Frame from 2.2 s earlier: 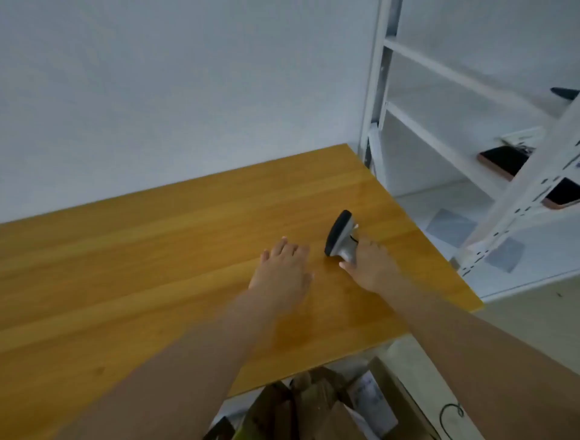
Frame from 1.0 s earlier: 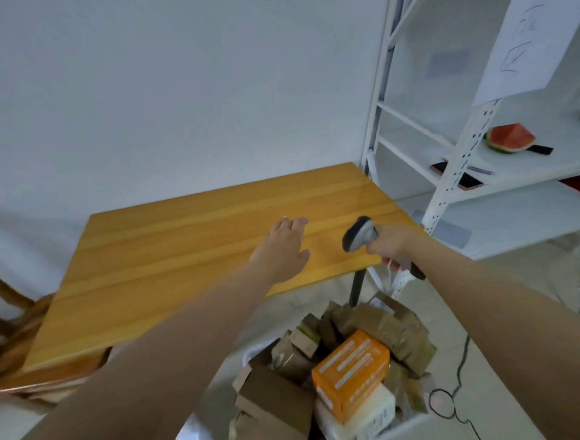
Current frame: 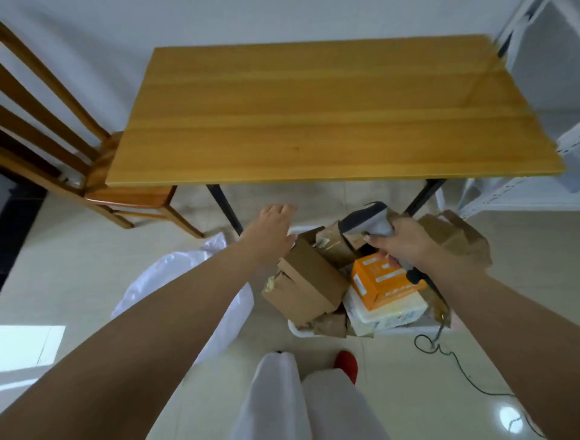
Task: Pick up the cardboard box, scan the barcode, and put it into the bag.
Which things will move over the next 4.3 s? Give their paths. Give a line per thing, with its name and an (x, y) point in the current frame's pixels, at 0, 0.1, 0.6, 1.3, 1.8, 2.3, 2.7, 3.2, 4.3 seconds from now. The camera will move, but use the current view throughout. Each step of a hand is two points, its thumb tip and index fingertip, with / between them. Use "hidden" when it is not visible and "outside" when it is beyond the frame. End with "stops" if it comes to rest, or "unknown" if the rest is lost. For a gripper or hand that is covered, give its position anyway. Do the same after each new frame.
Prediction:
gray barcode scanner: (379, 228) (379, 235) (362, 245) (347, 273) (361, 302) (348, 316) (339, 334) (338, 343) (306, 385)
small flat cardboard box: (315, 270) (315, 270) (315, 270) (318, 280) (316, 276) (290, 282) (298, 286) (295, 281) (240, 259)
left hand: (294, 233)/(293, 204) (304, 245)/(302, 216) (315, 252)/(312, 229) (304, 265)/(290, 266) (285, 282)/(276, 270) (265, 329)/(273, 322) (271, 338)/(280, 331) (282, 350)/(273, 330) (210, 321)/(189, 307)
right hand: (368, 238)/(375, 248) (368, 242)/(377, 255) (353, 253)/(363, 265) (336, 276)/(342, 282) (349, 299)/(351, 310) (330, 309)/(336, 313) (314, 332)/(324, 320) (308, 342)/(321, 329) (284, 386)/(300, 382)

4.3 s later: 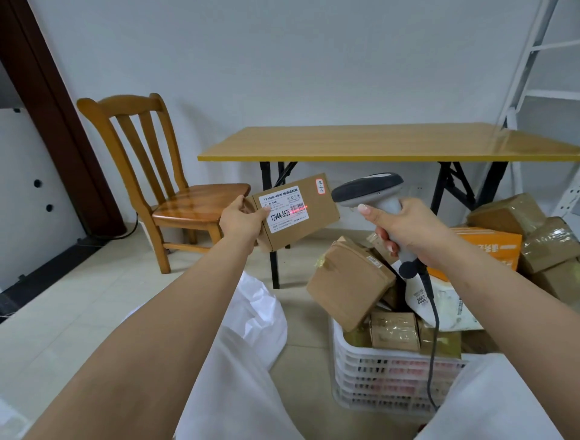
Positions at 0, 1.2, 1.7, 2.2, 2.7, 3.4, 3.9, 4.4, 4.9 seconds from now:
gray barcode scanner: (384, 205) (374, 223) (305, 270) (319, 259) (404, 262) (398, 280) (377, 314) (375, 291) (358, 269)
small flat cardboard box: (294, 211) (270, 224) (209, 305) (232, 330) stops
square taped cardboard box: (350, 283) (350, 283) (350, 283) (350, 283) (356, 280) (342, 289) (331, 328) (300, 263) (280, 236)
left hand: (268, 207)/(248, 201) (247, 221)/(233, 220) (203, 292)/(180, 303) (275, 263)/(258, 266) (351, 240)/(321, 247) (319, 273)/(312, 270) (312, 306)/(299, 326) (282, 299)/(275, 297) (280, 265)/(267, 263)
right hand: (357, 203)/(374, 221) (352, 218)/(358, 236) (289, 268)/(302, 285) (306, 257)/(313, 271) (391, 260)/(394, 271) (385, 272)/(386, 283) (362, 308)/(364, 320) (362, 291)/(361, 299) (342, 269)/(350, 281)

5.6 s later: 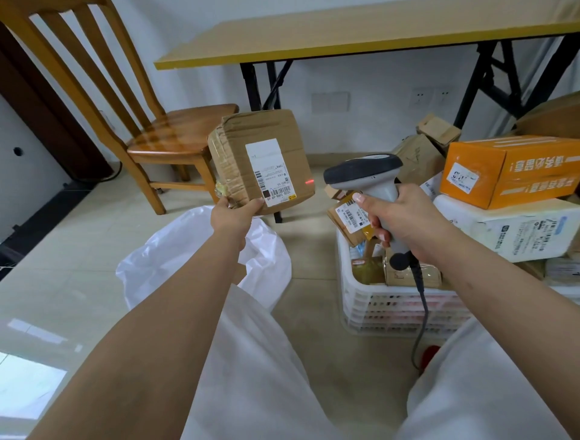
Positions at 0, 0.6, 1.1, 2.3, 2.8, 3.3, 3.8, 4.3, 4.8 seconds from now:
gray barcode scanner: (378, 190) (372, 188) (346, 191) (387, 207) (561, 205) outside (570, 208) (494, 185) (478, 193)
square taped cardboard box: (262, 161) (249, 168) (229, 176) (209, 258) stops
orange box: (509, 171) (509, 171) (509, 171) (509, 171) (490, 172) (487, 174) (429, 165) (371, 200) (375, 221)
left hand: (262, 197)/(244, 194) (252, 200)/(232, 198) (235, 208)/(218, 207) (317, 194)/(296, 192) (519, 162)/(455, 137) (531, 167)/(464, 144) (411, 161)/(373, 159) (308, 167)/(334, 213) (332, 196)/(323, 193)
right hand: (354, 192)/(368, 210) (348, 192)/(363, 210) (323, 195)/(337, 213) (368, 207)/(377, 221) (533, 198)/(537, 209) (558, 215)/(560, 228) (544, 200)/(538, 214) (461, 173)/(462, 188) (445, 185)/(458, 199)

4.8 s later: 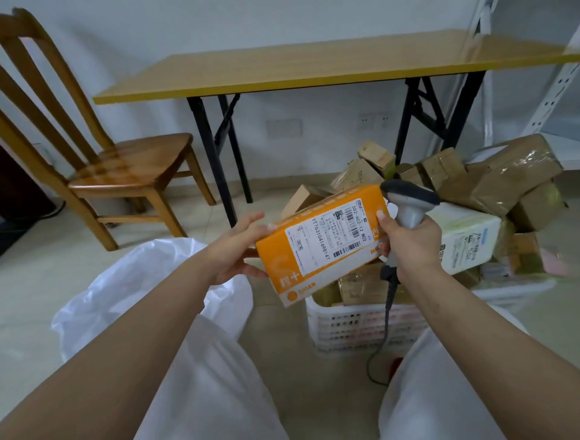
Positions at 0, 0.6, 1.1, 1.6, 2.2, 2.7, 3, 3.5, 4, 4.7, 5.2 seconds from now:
gray barcode scanner: (409, 214) (370, 184) (322, 192) (324, 193) (289, 223) (260, 242) (270, 243) (342, 227) (495, 237) (522, 263) (500, 267)
orange box: (326, 243) (301, 242) (240, 214) (234, 222) (171, 255) (169, 276) (180, 280) (177, 276) stops
white wrapped box: (459, 237) (459, 237) (459, 237) (459, 237) (459, 237) (459, 237) (459, 237) (459, 237) (438, 233) (447, 231) (407, 215)
left hand: (277, 225)/(271, 221) (283, 271)/(275, 255) (242, 238)/(214, 220) (237, 245)/(210, 232) (148, 244)/(162, 262) (132, 254)/(150, 276) (148, 262)/(154, 280) (277, 216)/(277, 221) (450, 248)/(383, 208) (430, 234)/(375, 197) (382, 219)/(333, 189)
right hand: (380, 208)/(393, 220) (342, 183)/(354, 188) (296, 188)/(305, 206) (298, 187)/(306, 206) (266, 220)/(279, 234) (239, 240)/(252, 253) (249, 241)/(261, 254) (322, 222)/(328, 237) (471, 235)/(479, 246) (497, 256)/(507, 265) (473, 263)/(476, 266)

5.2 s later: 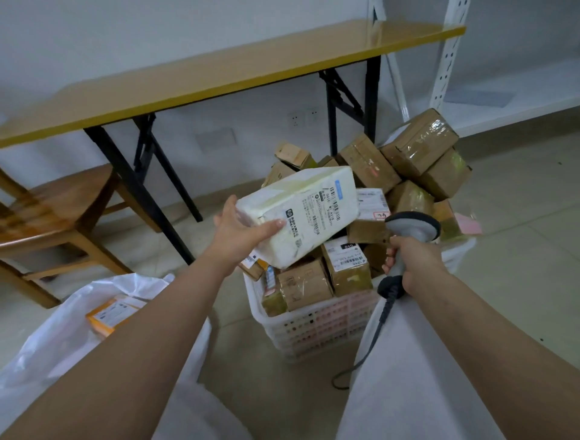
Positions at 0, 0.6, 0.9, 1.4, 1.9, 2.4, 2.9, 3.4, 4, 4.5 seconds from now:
gray barcode scanner: (409, 240) (307, 201) (253, 204) (217, 217) (184, 226) (170, 223) (163, 228) (156, 237) (123, 276) (157, 267)
white wrapped box: (300, 214) (230, 190) (226, 202) (192, 213) (157, 232) (149, 237) (143, 240) (126, 252) (64, 354) (64, 371)
left hand: (284, 222)/(244, 199) (187, 219)/(185, 225) (179, 261)/(187, 248) (165, 275)/(186, 260) (145, 274)/(117, 267) (142, 278)/(113, 272) (136, 282)/(101, 277) (119, 291)/(93, 291) (44, 347)/(54, 366) (94, 296)/(91, 308)
right hand: (387, 242)/(388, 245) (284, 207)/(288, 215) (227, 208)/(235, 216) (194, 225)/(205, 233) (162, 241)/(178, 246) (143, 239)/(164, 244) (140, 246)/(160, 249) (128, 252)/(154, 254) (105, 291)/(122, 294) (136, 281)/(154, 281)

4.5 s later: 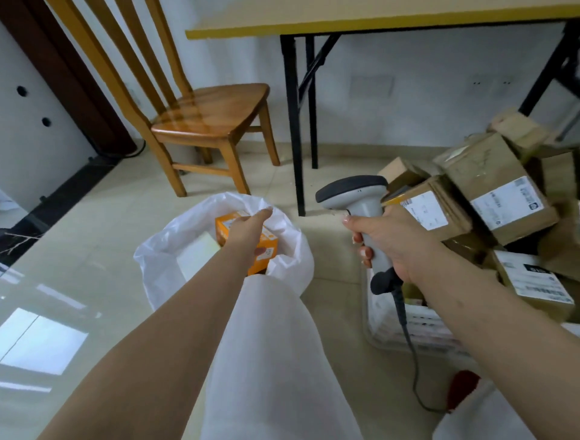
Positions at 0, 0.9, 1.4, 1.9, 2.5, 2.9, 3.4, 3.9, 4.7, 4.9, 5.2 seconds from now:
gray barcode scanner: (365, 210) outside outside outside outside outside outside outside (541, 196) (536, 196) (529, 196)
long cardboard box with yellow tape: (519, 132) (519, 132) (528, 142) (539, 128) (520, 144) (462, 146) (456, 204) (427, 199) (359, 186) (358, 188) (357, 190)
left hand: (271, 207)/(259, 216) (501, 190)/(469, 157) (569, 151)/(520, 96) (573, 130)/(539, 77) (479, 183)/(469, 112) (407, 151)/(394, 169) (412, 193)/(437, 222) (386, 204)/(370, 208) (302, 191)/(297, 185) stops
right hand: (340, 216)/(354, 222) (560, 243)/(574, 259) outside outside outside outside (535, 230)/(547, 243) (544, 227)/(556, 244) (501, 199)/(508, 213) (498, 198)/(506, 214) (494, 203)/(500, 217)

